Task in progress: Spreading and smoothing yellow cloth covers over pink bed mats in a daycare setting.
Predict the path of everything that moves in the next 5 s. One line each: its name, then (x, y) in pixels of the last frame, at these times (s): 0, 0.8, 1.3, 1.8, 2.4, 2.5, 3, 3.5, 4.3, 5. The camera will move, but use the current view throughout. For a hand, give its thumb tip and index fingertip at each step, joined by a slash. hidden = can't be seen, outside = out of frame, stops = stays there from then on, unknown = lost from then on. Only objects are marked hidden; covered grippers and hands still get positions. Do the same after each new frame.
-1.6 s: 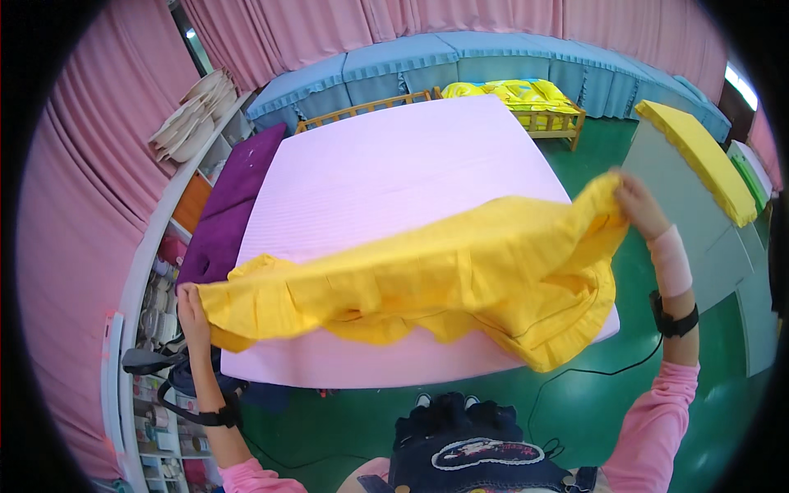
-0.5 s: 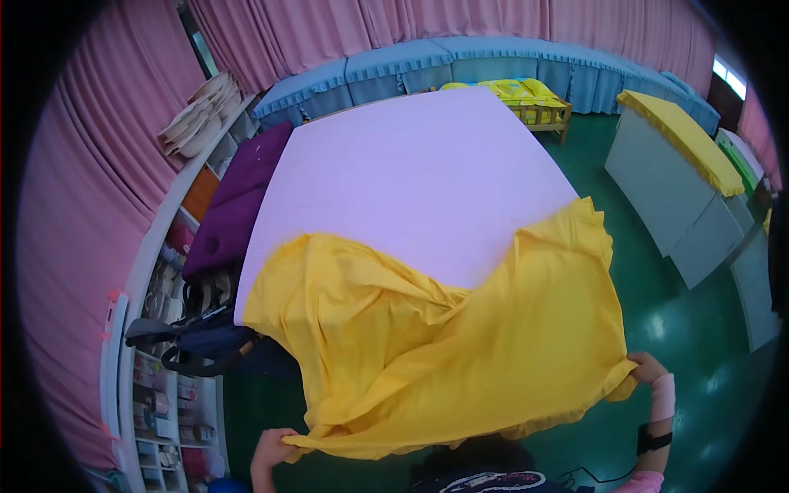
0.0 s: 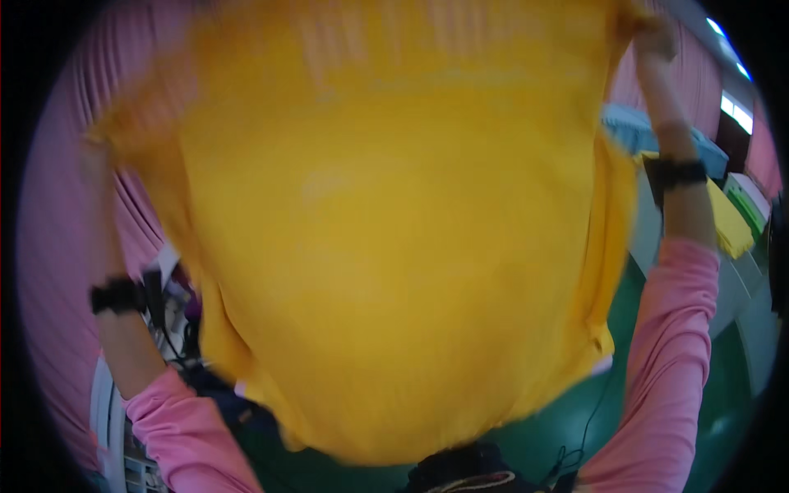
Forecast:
yellow ruffled cloth cover: (394, 228) (395, 214) (408, 263) (413, 285) (400, 289) (397, 295) (393, 306) (412, 312) (431, 299) (411, 297)
left hand: (113, 173)/(111, 167) (278, 291)/(277, 277) (275, 322)/(276, 316) (290, 394)/(293, 385) (290, 352)/(287, 346) (256, 347)/(255, 347) (227, 404)/(225, 403) (230, 416)/(226, 407) (430, 412)/(432, 405) (473, 396)/(451, 407)
right hand: (656, 46)/(650, 33) (573, 247)/(573, 240) (593, 266)/(595, 263) (577, 336)/(580, 337) (565, 327)/(571, 319) (593, 324)/(598, 317) (568, 404)/(573, 400) (569, 418)/(576, 412) (583, 321)/(585, 318) (552, 288)/(540, 288)

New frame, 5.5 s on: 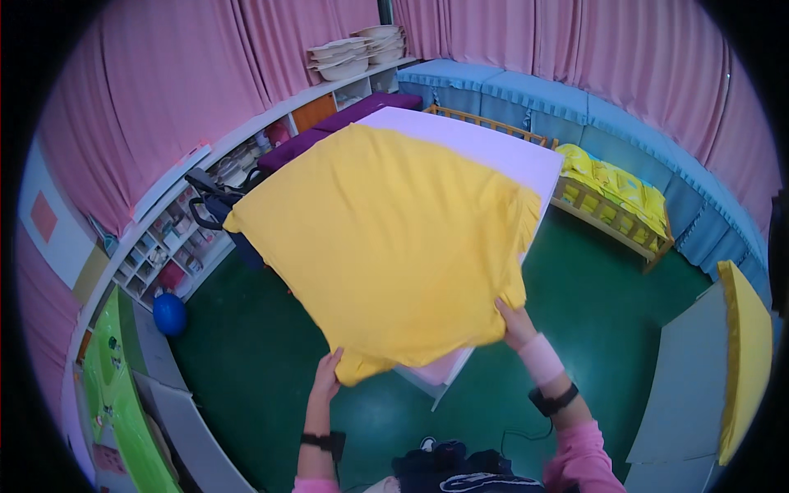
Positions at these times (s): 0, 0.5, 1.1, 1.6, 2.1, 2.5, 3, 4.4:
yellow ruffled cloth cover: (388, 240) (391, 242) (391, 242) (384, 238) (380, 217) (388, 222) (392, 232) (450, 197)
left hand: (340, 349)/(350, 350) (377, 402)/(372, 405) (505, 344)/(500, 346) (536, 250)/(529, 250) (527, 191)/(515, 197) (529, 214)/(516, 213) (561, 192)/(550, 194) (563, 179)/(556, 184)
right hand: (498, 300)/(496, 287) (499, 403)/(498, 400) (585, 309)/(584, 308) (511, 207)/(509, 209) (524, 169)/(525, 172) (534, 185)/(535, 188) (528, 213)/(524, 224) (558, 164)/(553, 169)

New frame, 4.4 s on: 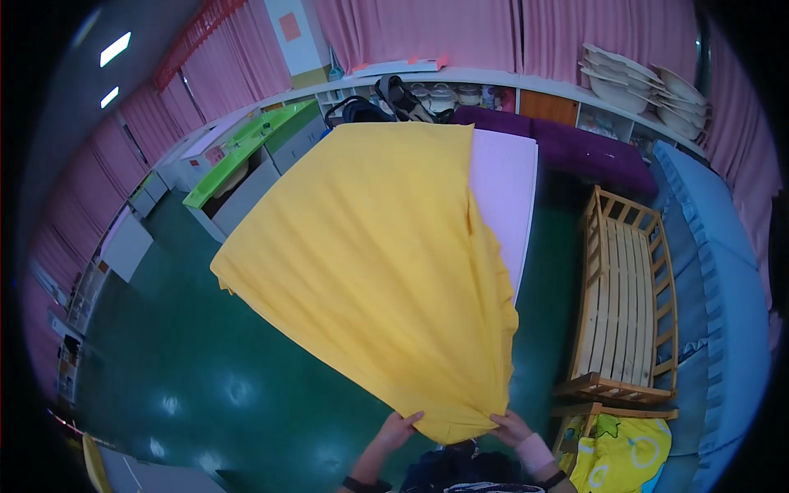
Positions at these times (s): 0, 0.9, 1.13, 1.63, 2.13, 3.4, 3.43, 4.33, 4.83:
yellow ruffled cloth cover: (382, 259) (373, 247) (373, 247) (368, 233) (358, 232) (393, 212) (390, 212) (391, 213) (409, 204)
left hand: (421, 412)/(422, 404) (429, 400)/(425, 399) (478, 363)/(475, 363) (512, 308)/(506, 311) (493, 278)/(481, 275) (539, 253)/(545, 255) (539, 252)/(545, 255) (545, 264)/(551, 267) (535, 274)/(538, 273)
right hand: (492, 417)/(486, 409) (573, 287)/(574, 286) (560, 244)/(559, 243) (484, 189)/(481, 188) (436, 169)/(425, 164) (513, 194)/(504, 192) (508, 196)/(500, 194) (473, 131)/(471, 130) (508, 144)/(505, 139)

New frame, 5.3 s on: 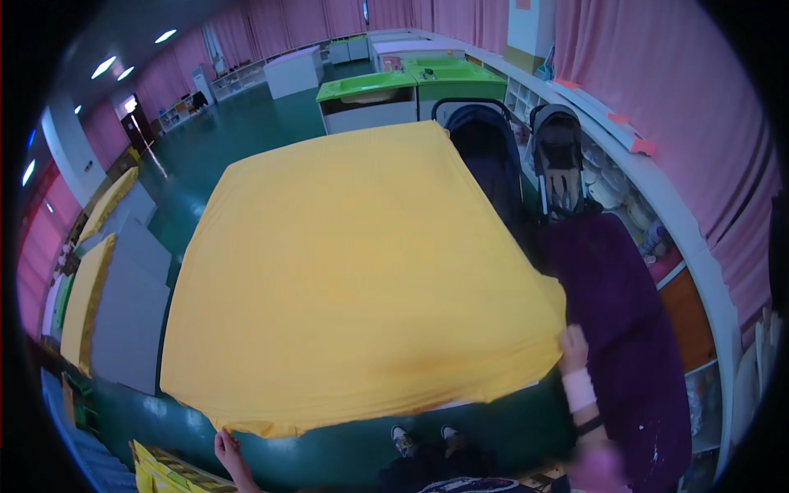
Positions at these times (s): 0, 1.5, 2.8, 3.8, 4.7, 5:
yellow ruffled cloth cover: (351, 277) (168, 211) stops
left hand: (220, 431)/(229, 438) outside (172, 475)/(176, 477) (119, 326)/(121, 327) (136, 245)/(138, 247) (146, 224)/(148, 225)
right hand: (562, 340)/(564, 337) (323, 458)/(325, 453) (188, 377)/(190, 377) (185, 296)/(185, 297) (184, 213)/(185, 214) (198, 198)/(198, 199)

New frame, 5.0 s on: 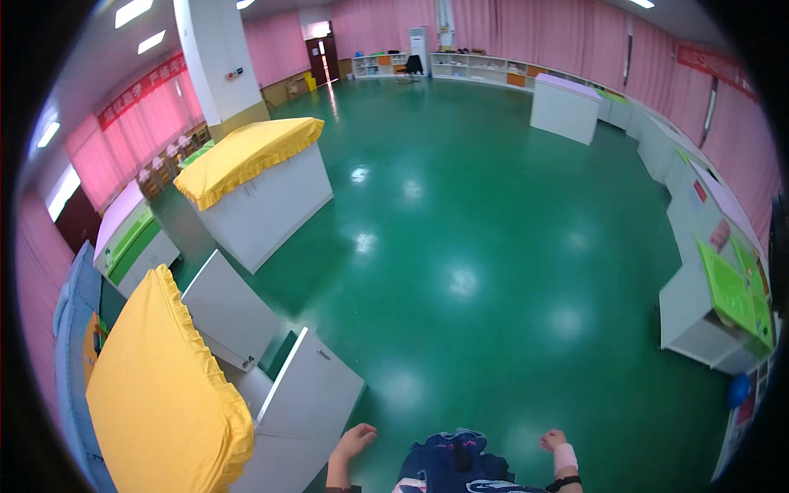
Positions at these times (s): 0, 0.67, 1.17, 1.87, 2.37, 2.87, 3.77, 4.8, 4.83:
yellow ruffled cloth cover: hidden (274, 409) (274, 409) (274, 409) (274, 409) (280, 426) (207, 255) (319, 208) (328, 207)
left hand: (372, 435)/(373, 432) (370, 339)/(369, 339) (353, 315)/(352, 316) (359, 300)/(358, 304) (369, 307)/(373, 312) (383, 303)/(386, 303) (299, 317)/(296, 322) (380, 249)/(376, 254) (389, 242)/(385, 248)
right hand: (543, 436)/(542, 438) (500, 274)/(500, 275) (394, 241)/(394, 242) (287, 271)/(288, 271) (275, 359)/(273, 362) (283, 418)/(278, 423) (209, 283)/(212, 289) (282, 244)/(281, 246) (285, 250)/(286, 251)

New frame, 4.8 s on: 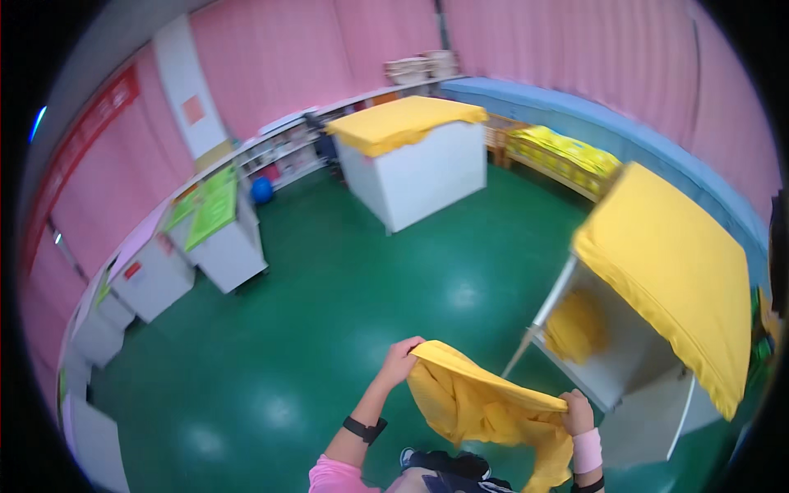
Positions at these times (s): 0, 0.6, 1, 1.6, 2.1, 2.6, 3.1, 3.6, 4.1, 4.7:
yellow ruffled cloth cover: (487, 404) (243, 352) (186, 315) (128, 304) (122, 299) (108, 301) (110, 287) (107, 271) (120, 251) (119, 255)
left hand: (418, 352)/(426, 347) (213, 376)/(215, 372) (172, 378)/(172, 378) (125, 364)/(124, 363) (121, 361)/(120, 361) (107, 346)/(106, 346) (105, 318)/(105, 318) (90, 282)/(90, 281) (112, 268)/(108, 260) (113, 284)/(113, 282)
right hand: (565, 407)/(562, 402) (300, 327)/(296, 317) (226, 289)/(220, 285) (155, 275)/(153, 274) (145, 277)/(143, 276) (129, 279)/(127, 278) (130, 269)/(129, 268) (118, 245)/(117, 244) (134, 222)/(131, 216) (137, 254)/(137, 252)

